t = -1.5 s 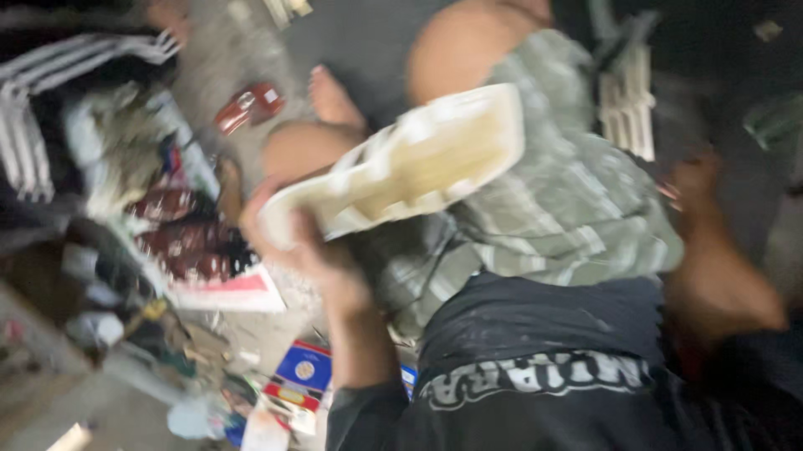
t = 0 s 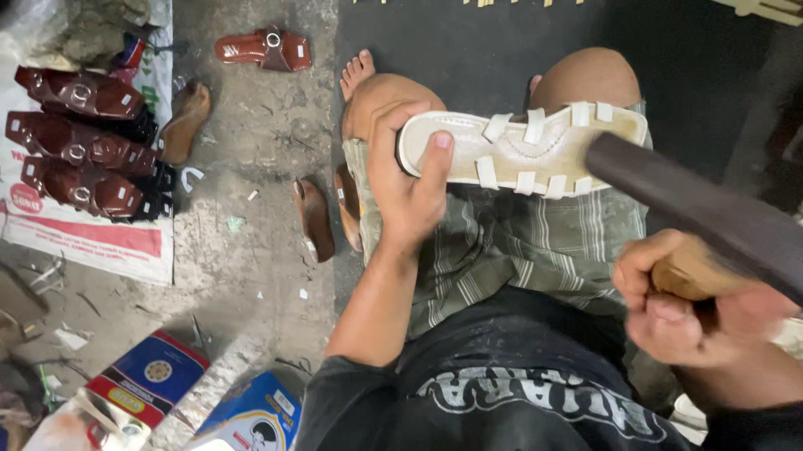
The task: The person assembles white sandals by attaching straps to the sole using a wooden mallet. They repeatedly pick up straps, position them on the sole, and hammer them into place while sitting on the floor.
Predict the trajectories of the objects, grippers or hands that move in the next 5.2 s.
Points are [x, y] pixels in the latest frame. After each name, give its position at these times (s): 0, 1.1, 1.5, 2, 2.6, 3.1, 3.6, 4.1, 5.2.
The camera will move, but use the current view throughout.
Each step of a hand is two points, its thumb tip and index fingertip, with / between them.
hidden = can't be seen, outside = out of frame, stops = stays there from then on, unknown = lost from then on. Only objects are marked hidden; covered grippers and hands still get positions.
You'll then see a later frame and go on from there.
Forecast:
white strapped sandal: [521, 150] [511, 131] [517, 136] [525, 137] [511, 127] [473, 134] [431, 176] [452, 196] [539, 156]
wooden-handled hammer: [696, 238] [733, 297] [777, 239] [637, 230] [650, 287] [687, 211] [666, 260] stops
grey shank strip: hidden hidden hidden hidden hidden [639, 71] [639, 71] [646, 65] [574, 133]
left hand: [441, 129]/[421, 105] [425, 115]/[404, 91] [435, 114]/[414, 88] [436, 116]/[422, 91] [419, 117]/[404, 94] [401, 126]/[384, 100] [373, 147]/[361, 132] [380, 173]/[361, 153] [493, 164]/[442, 119]
right hand: [597, 234]/[591, 190] [647, 293]/[660, 258] [736, 337]/[721, 313] [654, 279]/[649, 246] [610, 266]/[605, 245] [672, 214]/[677, 204] [592, 145]/[593, 151] [609, 102]/[615, 101] [521, 211]/[506, 170]

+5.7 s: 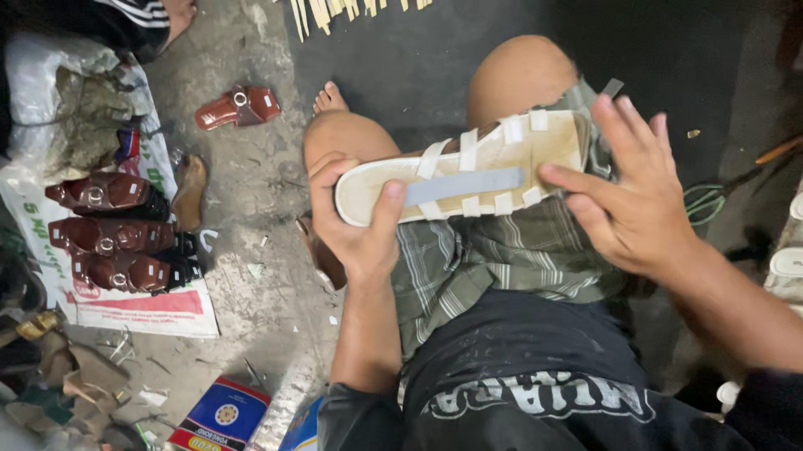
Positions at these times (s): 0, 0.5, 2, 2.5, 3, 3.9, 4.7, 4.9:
white strapped sandal: [458, 173] [438, 226] outside hidden hidden hidden hidden hidden
wooden shoe last: hidden [459, 235] [592, 273] [579, 274] [594, 283] [509, 211] [528, 282] [525, 283]
white sandal sole: hidden hidden hidden hidden hidden [435, 186] [485, 249] [482, 235]
left hand: [397, 187]/[352, 168] [345, 250]/[408, 162] [566, 283]/[556, 227] [560, 287]/[555, 235] [558, 268]/[544, 206] [414, 229]/[470, 177] [451, 218]/[553, 217] [447, 219]/[548, 221]
right hand: [576, 204]/[558, 177] [519, 269]/[533, 231] outside unknown

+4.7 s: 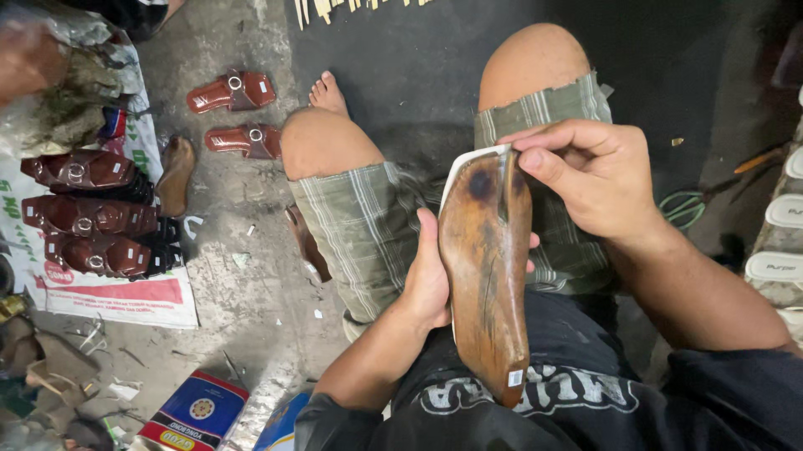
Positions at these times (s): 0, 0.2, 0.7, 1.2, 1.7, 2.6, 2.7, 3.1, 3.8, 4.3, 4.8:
wooden shoe last: [486, 269] [483, 271] [480, 260] [445, 253] [461, 259] [490, 294] [491, 292] [500, 276] [504, 263] [509, 268] [531, 277]
white sandal sole: [445, 238] [443, 225] [509, 253] [470, 235] [489, 233] [484, 181] [489, 183] [491, 173] [491, 177] [491, 193] [524, 188]
white four-band strap piece: [628, 175] [628, 175] [628, 175] [577, 174] [705, 87] [534, 261] [536, 266] [530, 266] [510, 292] [501, 306] [551, 300]
left hand: [415, 209]/[513, 209] [413, 210]/[509, 213] [459, 212]/[441, 163] [419, 196]/[402, 161] [435, 214]/[416, 172] [484, 252]/[483, 196] [486, 255]/[486, 198] [481, 248]/[488, 187] [473, 257]/[472, 191] [469, 268]/[469, 201] [506, 262]/[506, 185]
right hand: [531, 157]/[522, 149] [528, 156]/[518, 149] [523, 145]/[515, 140] [573, 176]/[598, 161] [717, 99]/[733, 87] [596, 217]/[578, 213] [609, 180]/[597, 188] [579, 232]/[573, 217] [552, 235]/[559, 218] [558, 215]/[553, 186] [587, 244]/[554, 208]

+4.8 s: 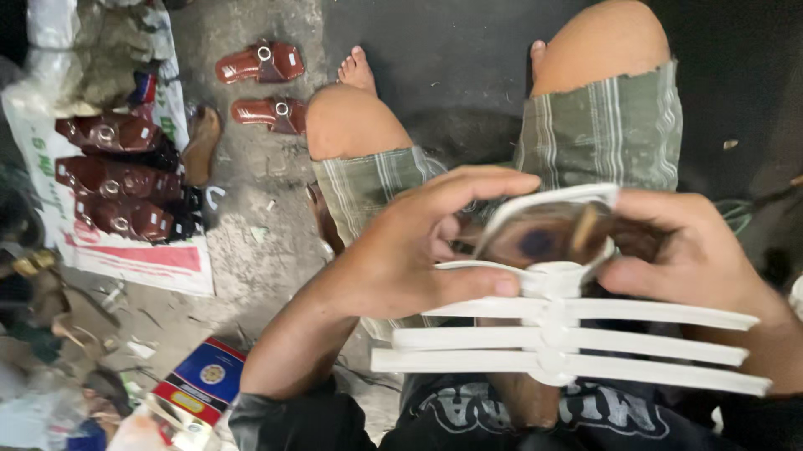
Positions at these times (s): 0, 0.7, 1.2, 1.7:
wooden shoe last: [537, 301] [563, 314] [540, 309] [530, 271]
white sandal sole: [540, 200] [547, 251] [530, 241] [509, 168]
white four-band strap piece: [553, 323] [592, 341] [576, 329] [551, 270]
left hand: [513, 288]/[522, 197] [484, 279]/[469, 273] [480, 260]/[485, 243] [497, 258]/[517, 228]
right hand: [602, 269]/[568, 224] [663, 265]/[637, 215] [623, 261]/[611, 215] [579, 201]/[561, 178]

